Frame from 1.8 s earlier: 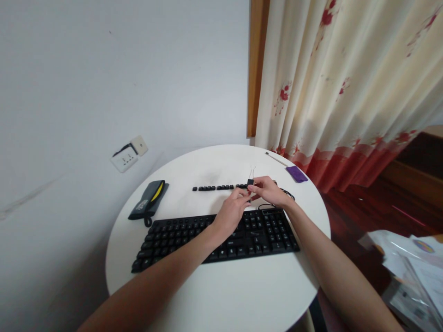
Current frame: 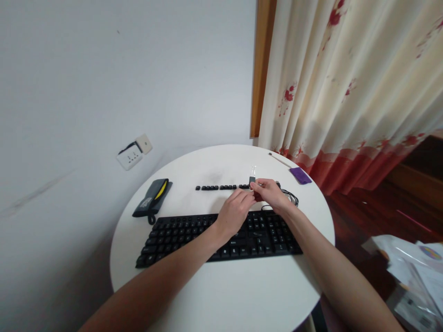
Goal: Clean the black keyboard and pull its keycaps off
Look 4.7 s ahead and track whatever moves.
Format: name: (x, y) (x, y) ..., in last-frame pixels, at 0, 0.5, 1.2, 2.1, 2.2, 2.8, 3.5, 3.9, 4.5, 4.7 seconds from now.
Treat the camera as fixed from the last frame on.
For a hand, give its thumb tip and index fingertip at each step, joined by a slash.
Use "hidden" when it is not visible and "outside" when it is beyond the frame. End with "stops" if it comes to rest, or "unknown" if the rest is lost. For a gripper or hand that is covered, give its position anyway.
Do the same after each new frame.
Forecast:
black wire keycap puller: (252, 180) (252, 182) (290, 161) (294, 159) (295, 159) (286, 189) (314, 210) (329, 200) (241, 192) (199, 199)
black keyboard: (221, 236) (221, 236) (221, 236) (221, 236) (221, 236) (218, 235) (236, 229) (239, 231) (257, 236) (257, 236)
black keycap: hidden (253, 200) (267, 189) stops
left hand: (256, 202)/(258, 201) (257, 204)/(259, 201) (271, 194)/(272, 187) (271, 188)/(269, 180) (270, 183)/(266, 176) (185, 255)/(201, 215) (211, 258)/(224, 214) (213, 263)/(227, 216) (193, 194)/(198, 197) (190, 205)/(192, 211)
right hand: (248, 184)/(254, 190) (248, 187)/(255, 194) (286, 160)/(284, 168) (291, 160)/(287, 167) (292, 160)/(288, 168) (286, 192)/(288, 200) (310, 212)/(311, 222) (329, 205)/(323, 210) (236, 197)/(239, 195) (197, 205)/(199, 208)

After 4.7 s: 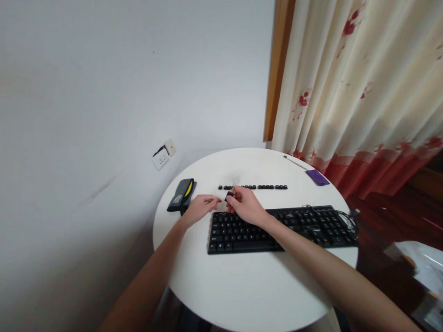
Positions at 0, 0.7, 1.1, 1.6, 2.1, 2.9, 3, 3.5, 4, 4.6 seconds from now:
black wire keycap puller: (230, 195) (216, 209) (218, 205) (227, 195) (248, 183) (246, 186) (247, 186) (245, 187) (246, 187) (249, 186)
black keycap: hidden hidden hidden (219, 206) (241, 193) (240, 194) (240, 195) (239, 198) (241, 199) (219, 195)
left hand: (219, 200)/(219, 206) (213, 224)/(214, 221) (215, 225)/(215, 222) (219, 211)/(221, 206) (241, 197)/(241, 190) (237, 197)/(241, 192) (237, 198)/(242, 194) (235, 200)/(242, 197) (236, 200)/(242, 197) (219, 194)/(220, 194)
right hand: (228, 199)/(230, 202) (215, 210)/(218, 217) (216, 209)/(219, 215) (224, 196)/(225, 203) (246, 182)/(246, 188) (244, 186)/(244, 192) (244, 186)/(244, 192) (242, 188)/(243, 194) (243, 188)/(243, 193) (246, 186)/(245, 191)

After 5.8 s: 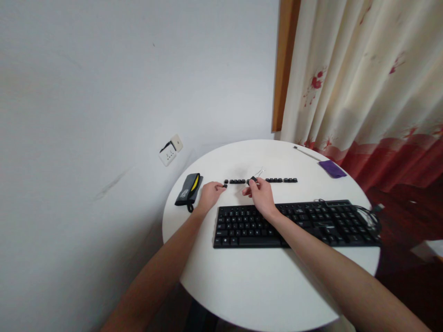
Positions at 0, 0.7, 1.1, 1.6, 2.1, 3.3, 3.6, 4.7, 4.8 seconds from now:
black wire keycap puller: (253, 180) (241, 186) (228, 199) (223, 204) (232, 195) (249, 181) stops
black keycap: hidden hidden hidden hidden (229, 208) (229, 190) stops
left hand: (225, 189)/(224, 188) (226, 188)/(225, 187) (225, 186)/(224, 190) (222, 219)/(223, 213) (228, 216)/(228, 214) (231, 191)/(231, 190) (231, 191)/(231, 187) (231, 188)/(226, 175) (230, 188)/(225, 175)
right hand: (249, 180)/(249, 186) (239, 187)/(239, 194) (227, 202)/(230, 209) (223, 207)/(225, 213) (229, 198)/(231, 207) (247, 181)/(248, 189) (247, 181)/(246, 190) stops

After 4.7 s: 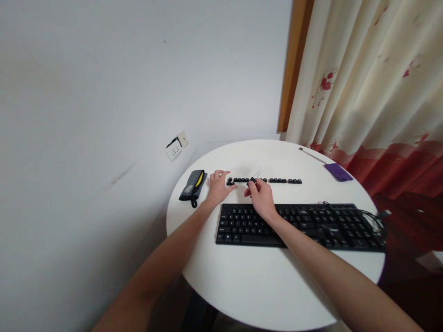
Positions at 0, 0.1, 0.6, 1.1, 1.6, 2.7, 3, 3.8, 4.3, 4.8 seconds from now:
black wire keycap puller: (252, 181) (252, 181) (253, 181) (263, 168) (241, 190) (239, 194) (238, 195) (242, 192) (253, 183) (258, 180)
black keycap: hidden hidden hidden hidden hidden hidden hidden (238, 207) (243, 193) (249, 194)
left hand: (234, 186)/(230, 173) (234, 186)/(229, 173) (231, 186)/(225, 173) (230, 186)/(225, 175) (230, 186)/(227, 176) (237, 214)/(237, 211) (235, 214)/(236, 210) (237, 213)/(238, 211) (244, 197)/(244, 193) (248, 198)/(252, 194)
right hand: (250, 181)/(249, 190) (250, 181)/(249, 190) (251, 180)/(249, 189) (260, 167)/(257, 177) (240, 192)/(241, 200) (237, 197)/(239, 207) (236, 199)/(238, 209) (240, 195)/(241, 200) (250, 183)/(252, 188) (255, 181)/(258, 189)

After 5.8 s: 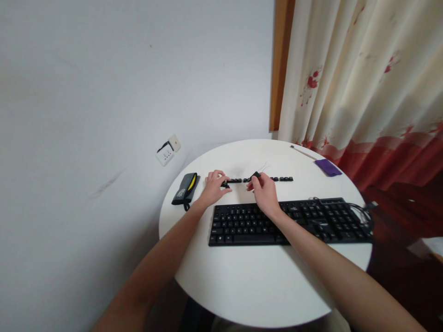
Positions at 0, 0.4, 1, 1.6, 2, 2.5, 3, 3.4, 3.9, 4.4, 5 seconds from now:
left hand: (230, 190)/(230, 181) (228, 190)/(228, 186) (229, 188)/(231, 182) (222, 186)/(220, 181) (224, 185)/(226, 183) (224, 186)/(224, 178) (230, 187)/(226, 171) (224, 189)/(216, 187) stops

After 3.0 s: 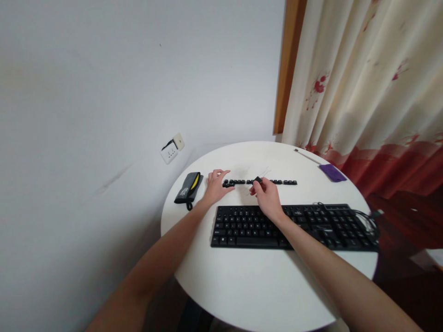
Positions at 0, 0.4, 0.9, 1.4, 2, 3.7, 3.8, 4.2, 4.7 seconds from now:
black wire keycap puller: (258, 181) (257, 181) (257, 181) (257, 181) (254, 182) (234, 202) (233, 204) (242, 194) (256, 181)
black keycap: hidden hidden hidden hidden hidden hidden hidden (239, 209) (249, 193)
left hand: (233, 188)/(229, 172) (227, 190)/(219, 187) (226, 188)/(221, 188) (227, 188)/(222, 188) (226, 188)/(222, 188) (233, 219)/(231, 212) (234, 218)/(233, 211) (236, 215)/(237, 213) (249, 199)/(252, 195)
right hand: (254, 182)/(254, 188) (254, 181)/(254, 188) (254, 182)/(254, 188) (253, 182)/(253, 189) (252, 183)/(252, 190) (236, 206)/(236, 212) (235, 208)/(234, 213) (239, 197)/(242, 203) (254, 184)/(256, 188)

